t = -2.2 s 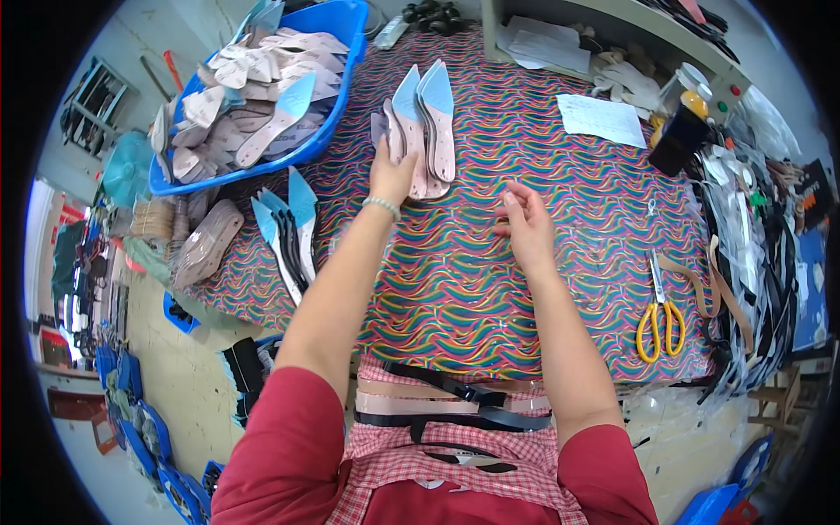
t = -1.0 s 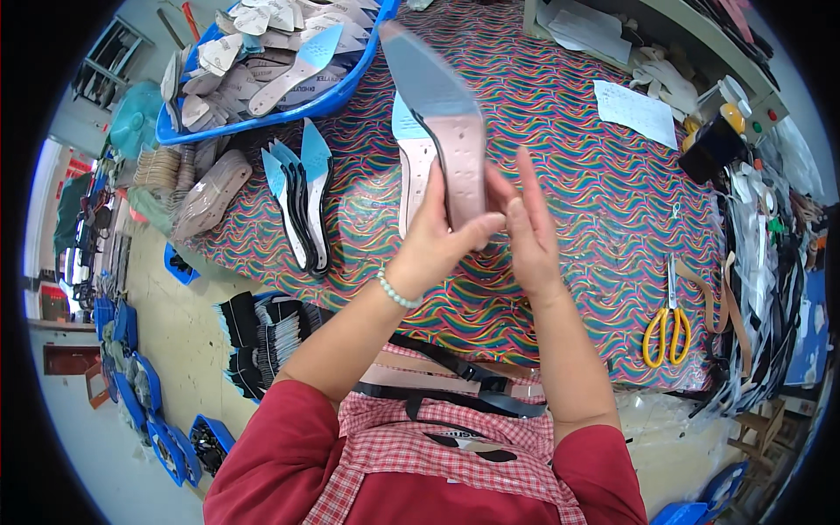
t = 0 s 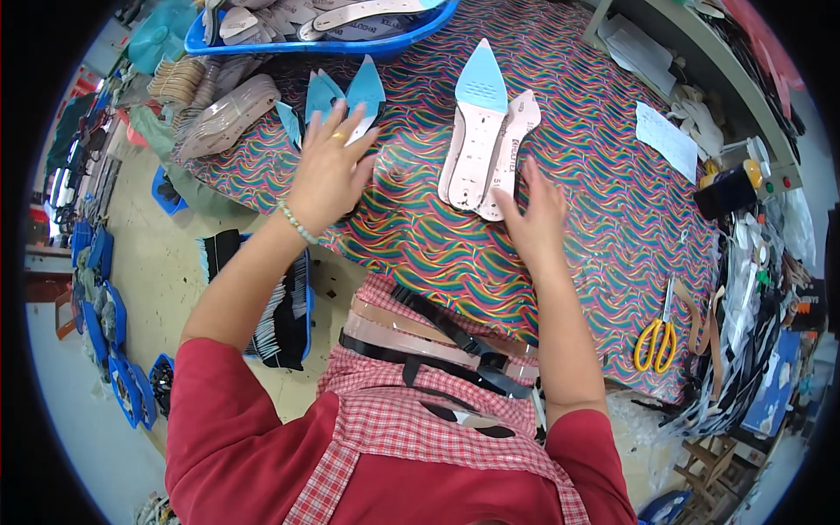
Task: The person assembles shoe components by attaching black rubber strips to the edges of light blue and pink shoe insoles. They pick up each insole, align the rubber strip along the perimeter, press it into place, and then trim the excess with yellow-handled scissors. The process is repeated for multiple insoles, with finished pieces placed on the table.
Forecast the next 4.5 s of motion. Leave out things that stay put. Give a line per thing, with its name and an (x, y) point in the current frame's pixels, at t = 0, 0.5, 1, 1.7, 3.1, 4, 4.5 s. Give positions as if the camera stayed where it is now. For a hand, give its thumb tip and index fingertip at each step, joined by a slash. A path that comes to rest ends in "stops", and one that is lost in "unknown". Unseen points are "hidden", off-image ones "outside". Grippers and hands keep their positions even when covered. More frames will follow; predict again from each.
blue and pink insole: hidden hidden hidden hidden hidden (419, 321) (299, 193)
blue and pink insole: hidden hidden hidden hidden hidden (395, 380) (648, 339)
blue and pink insole: (508, 155) (598, 218) (548, 268) stops
blue and pink insole: hidden hidden (488, 174) (596, 206) (578, 250) stops
left hand: (372, 161)/(373, 116) (460, 189)/(486, 177) (459, 215)/(476, 201) (443, 188)/(449, 149) (432, 305)/(454, 298) (372, 268)/(443, 280) (209, 108)/(279, 68)
right hand: (503, 193)/(531, 158) (547, 264)/(561, 218) (475, 275)/(517, 219) (570, 291)/(622, 260) (410, 354)/(482, 278) (444, 379)/(446, 377) (713, 357)/(722, 342)

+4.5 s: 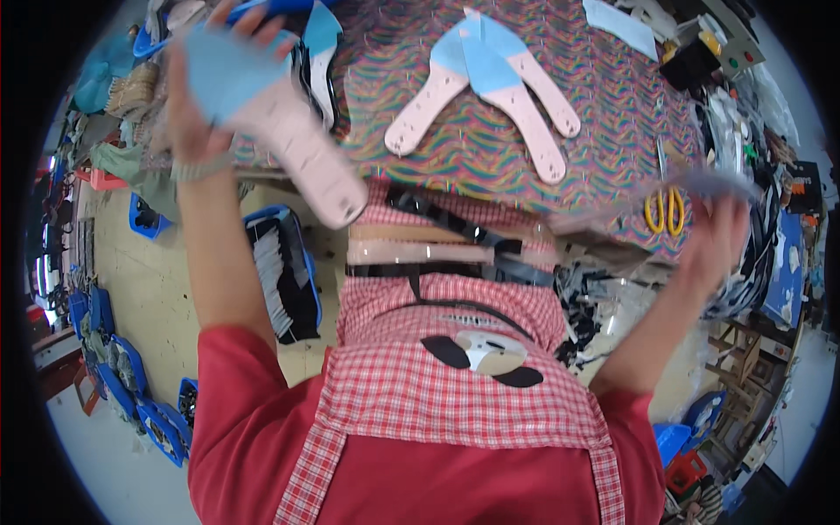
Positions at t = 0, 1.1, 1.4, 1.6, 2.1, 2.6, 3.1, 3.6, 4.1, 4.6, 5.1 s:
long black rubber strip: (446, 218) (431, 225) (322, 263) (482, 245) (463, 268) (489, 208) (514, 243) (499, 222) (492, 193) (478, 194) (498, 170)
blue and pink insole: (273, 121) (424, 64) (424, 64) (424, 64) (424, 64) outside (428, 163) (445, 177) (435, 156) (416, 165) (463, 127)
blue and pink insole: (656, 197) (519, 89) stops
stack of black-edged insoles: (315, 66) (315, 66) (315, 66) (315, 66) (279, 66) (281, 86) stops
left hand: (183, 40)/(241, 2) (151, 139)/(152, 138) (67, 146)/(64, 158) (452, 214)/(475, 168) (310, 128)/(319, 106) (373, 59)/(350, 21) (440, 138)/(475, 161) (456, 172)/(461, 163) (457, 136)/(498, 122) (422, 131)/(459, 112) (456, 114)/(486, 120)
right hand: (726, 193)/(730, 180) (609, 308)/(611, 275) (525, 317)/(526, 261) (452, 272)/(467, 193) (627, 277)/(607, 276) (457, 86)/(446, 76) (549, 185)/(543, 166) (495, 175)/(500, 166) (490, 172)/(473, 168) (492, 217)/(488, 204) (482, 196)/(487, 191)

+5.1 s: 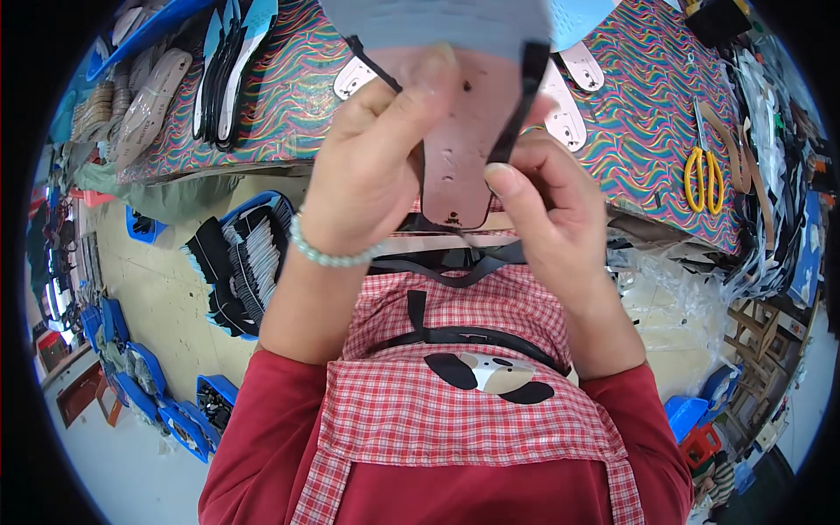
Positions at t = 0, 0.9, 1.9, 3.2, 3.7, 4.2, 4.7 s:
long black rubber strip: (509, 138) (478, 124) (445, 175) (553, 88) (508, 137) (478, 122) (428, 124)
blue and pink insole: (453, 79) (416, 92) (344, 79) (412, 80) (490, 168) (431, 185) (410, 167)
left hand: (434, 57)/(486, 67) (414, 39)/(474, 44) (429, 79)/(458, 118) (447, 152)/(464, 141) (496, 234)/(487, 182) (448, 178)/(452, 131) (385, 98)/(451, 113)
right hand: (488, 178)/(495, 169) (484, 184)/(501, 186) (489, 184)/(490, 122) (568, 145)/(574, 107) (558, 198)/(548, 117) (534, 169)/(539, 134) (465, 212)/(485, 193)

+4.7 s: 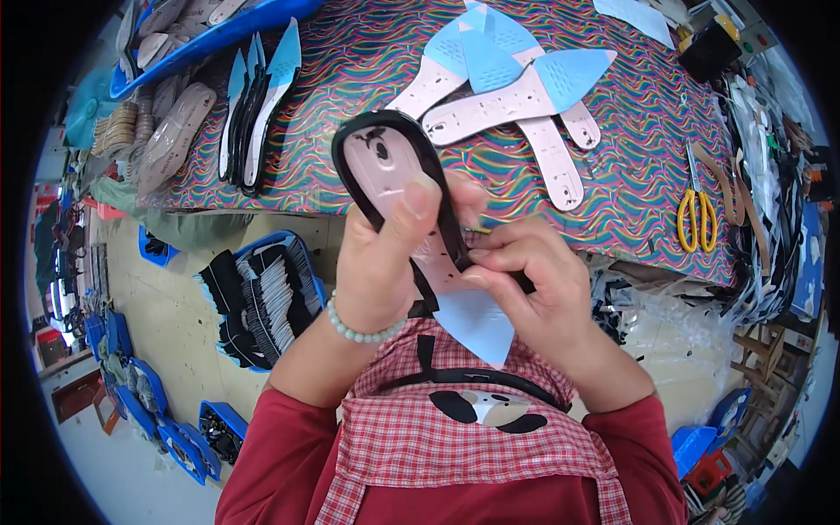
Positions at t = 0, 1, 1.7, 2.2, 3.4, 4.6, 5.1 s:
yellow-handled scissors: (696, 205) (696, 205) (690, 208) (519, 302) (687, 172) stops
long black rubber strip: (440, 190) (436, 198) (467, 241) (472, 209) (445, 252) (586, 165) (646, 344)
blue and pink insole: (427, 236) (404, 218) (336, 209) (405, 220) (399, 400) (328, 98) (328, 98)
left hand: (409, 187)/(461, 192) (443, 254)/(452, 219) (326, 178)/(355, 164) (415, 191)/(455, 181) (219, 389)/(220, 352) (490, 288)/(506, 284) (384, 360)/(412, 326)
right hand: (471, 271)/(488, 256) (466, 279)/(454, 266) (688, 221)/(707, 205) (486, 333)/(508, 248) (512, 288)/(505, 284) (733, 138)/(722, 126) (750, 382)/(761, 364)

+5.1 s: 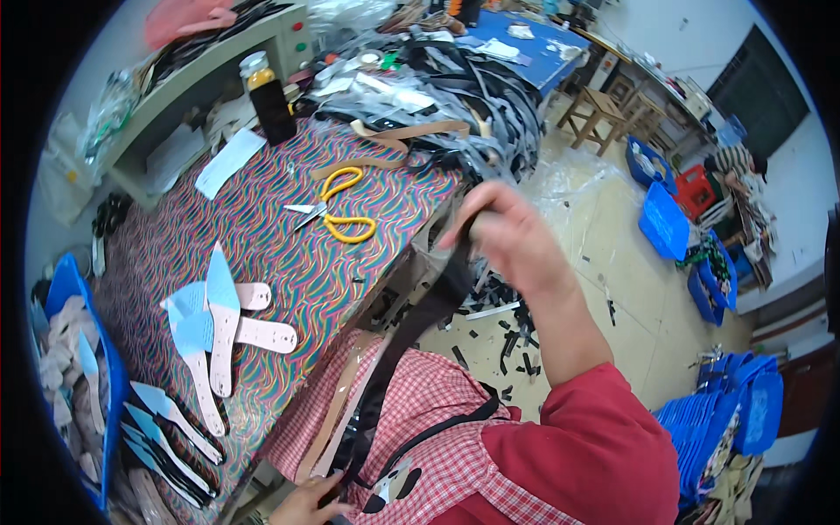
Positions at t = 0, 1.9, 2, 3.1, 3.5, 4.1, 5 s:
long black rubber strip: (409, 335) (431, 356) (356, 409) (272, 407) (245, 407) (309, 458) (279, 424)
blue and pink insole: (223, 319) (223, 319) (246, 364) (267, 411) (255, 424) (260, 388) (220, 429)
left hand: (344, 505)/(336, 475) (365, 465)/(360, 442) (266, 403)/(246, 387) (246, 419)/(238, 405) (210, 436)/(218, 397) (216, 400)/(219, 374) (218, 415)/(241, 404)

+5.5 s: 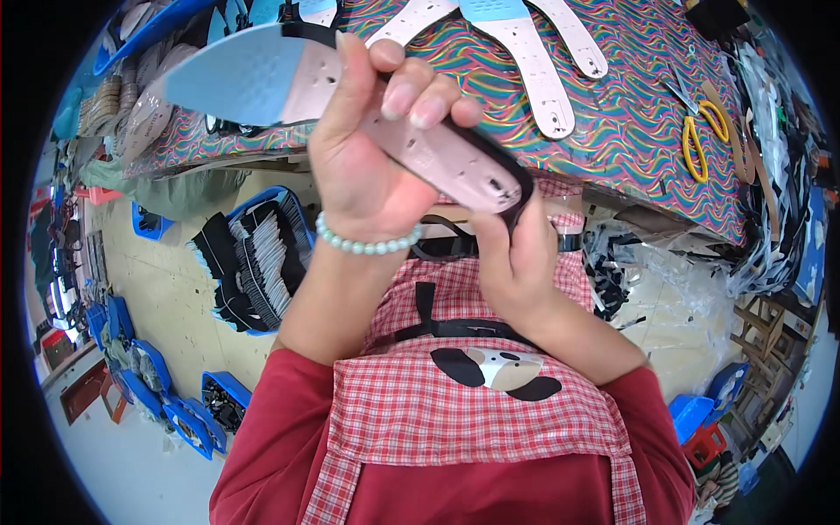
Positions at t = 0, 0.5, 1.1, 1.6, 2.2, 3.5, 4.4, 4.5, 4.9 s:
yellow-handled scissors: (697, 122) (697, 122) (697, 122) (697, 122) (697, 122) (697, 122) (571, 264) (547, 239) (642, 158)
long black rubber strip: (505, 160) (569, 147) (576, 158) (496, 106) (473, 185) (462, 238) (522, 123) (516, 136) (544, 138)
blue and pink insole: (354, 108) (510, 169) (484, 203) (470, 179) (442, 195) (414, 144) (439, 121) (443, 132) (447, 112)
left hand: (327, 50)/(378, 65) (451, 148)/(463, 119) (506, 209)/(507, 185) (515, 156)/(534, 135) (395, 102)/(487, 97) (437, 190)/(462, 189) (447, 94)/(497, 103) (447, 101)/(502, 112) (472, 108)/(499, 119)
right hand: (479, 203)/(496, 160) (581, 191)/(582, 146) (637, 187)/(629, 121) (508, 192)/(529, 175) (499, 234)/(523, 221) (480, 250)/(480, 213) (544, 274)/(573, 189) (514, 272)/(541, 183) (633, 171)/(661, 135)

